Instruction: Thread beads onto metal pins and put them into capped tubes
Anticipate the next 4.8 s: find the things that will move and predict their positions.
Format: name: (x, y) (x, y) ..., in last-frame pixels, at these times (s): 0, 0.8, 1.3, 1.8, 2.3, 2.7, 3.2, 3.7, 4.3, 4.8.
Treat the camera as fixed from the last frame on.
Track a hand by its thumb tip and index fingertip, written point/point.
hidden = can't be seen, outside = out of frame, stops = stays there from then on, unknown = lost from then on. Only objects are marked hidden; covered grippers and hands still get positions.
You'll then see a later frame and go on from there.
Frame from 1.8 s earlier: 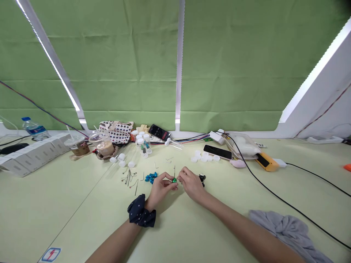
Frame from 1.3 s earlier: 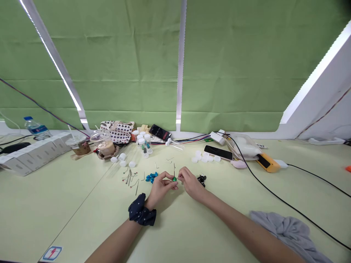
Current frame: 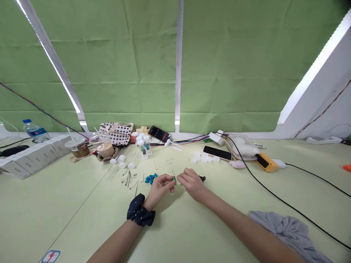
right hand: (181, 179)/(179, 184) (179, 178)/(179, 185) (179, 183)/(180, 192) (183, 181)/(181, 187) (183, 180)/(180, 183) (181, 185)/(182, 190) (180, 177)/(179, 181) (180, 178)/(180, 183) (179, 181)/(178, 187) (178, 178)/(179, 184)

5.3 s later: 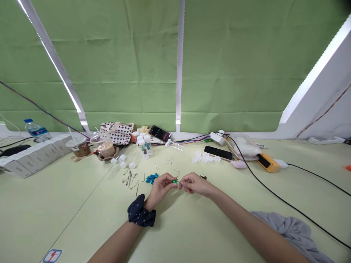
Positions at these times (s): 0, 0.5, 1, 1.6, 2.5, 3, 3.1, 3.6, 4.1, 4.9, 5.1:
right hand: (179, 182)/(180, 190) (182, 181)/(181, 186) (183, 180)/(183, 184) (182, 181)/(182, 185) (184, 184)/(186, 186) (180, 184)/(181, 185) (181, 183)/(180, 186) (181, 181)/(179, 184) (182, 179)/(178, 182) (182, 180)/(181, 183) (182, 180)/(182, 184)

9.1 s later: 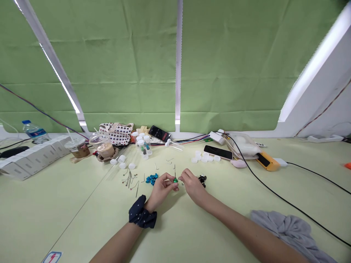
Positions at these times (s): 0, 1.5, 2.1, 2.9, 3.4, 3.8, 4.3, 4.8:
metal pin with green bead: (175, 179) (172, 176) (165, 171) (167, 174) (168, 175) (169, 175) (172, 177) (171, 178)
small metal hex key: hidden (177, 177) (180, 184) (185, 193) stops
black bead: hidden hidden hidden hidden hidden (194, 171) (179, 180) (177, 178)
left hand: (178, 184)/(174, 181) (175, 180)/(174, 178) (169, 174)/(167, 173) (169, 175)/(168, 173) (171, 177)/(169, 174) (171, 179)/(171, 173) (173, 180)/(173, 176) (173, 181)/(172, 177)
right hand: (181, 178)/(181, 183) (187, 179)/(180, 179) (185, 179)/(183, 182) (186, 181)/(187, 183) (199, 180)/(197, 179) (197, 174)/(194, 175) (177, 184)/(177, 181) (178, 181)/(178, 177)

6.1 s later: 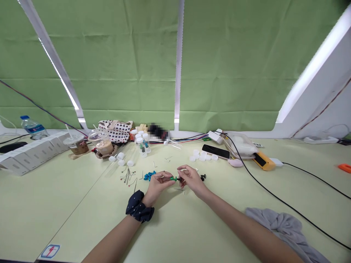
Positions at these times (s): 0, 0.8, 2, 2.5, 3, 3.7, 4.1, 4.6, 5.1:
left hand: (174, 183)/(172, 178) (172, 180)/(170, 177) (174, 182)/(171, 178) (175, 183)/(172, 179) (175, 183)/(172, 179) (173, 179)/(170, 177) stops
right hand: (178, 170)/(178, 170) (176, 174)/(177, 172) (177, 173)/(178, 171) (178, 171)/(179, 172) (178, 171)/(180, 172) (176, 174)/(177, 173) (177, 172)/(177, 184) (176, 175)/(174, 180) (176, 175)/(172, 175)

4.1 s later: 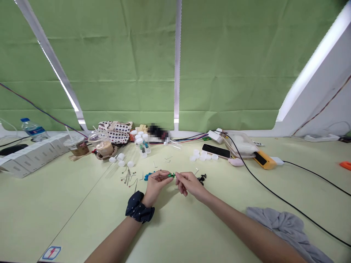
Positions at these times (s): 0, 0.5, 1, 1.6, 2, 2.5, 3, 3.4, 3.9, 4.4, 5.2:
metal pin with green bead: (169, 175) (168, 173) (169, 175) (168, 175) (170, 176) (171, 177) (166, 172) (169, 175) (179, 175) (180, 171) (180, 164)
black bead: (173, 175) (173, 173) (173, 175) (172, 175) (174, 176) (175, 179) (170, 173) (169, 179) (176, 178) (177, 173) (177, 166)
clear tube with white cap: (127, 167) (127, 167) (127, 167) (127, 167) (127, 167) (127, 167) (127, 167) (127, 167) (127, 167) (141, 169) (167, 173)
left hand: (172, 179)/(170, 177) (170, 177)/(167, 174) (171, 179)/(169, 177) (170, 178)/(168, 175) (171, 180)/(170, 177) (172, 180)/(171, 176) (167, 174)/(166, 171) (171, 178)/(171, 175) (159, 167)/(158, 161) (134, 161)/(129, 161) (166, 177)/(167, 174)
right hand: (177, 173)/(177, 184) (176, 175)/(174, 180) (176, 175)/(172, 175) (176, 177)/(172, 175) (176, 179)/(175, 175) (176, 177)/(176, 174) (194, 160)/(193, 160) (183, 166)/(182, 160) (184, 165)/(180, 168) (185, 163)/(181, 165) (195, 155)/(188, 160)

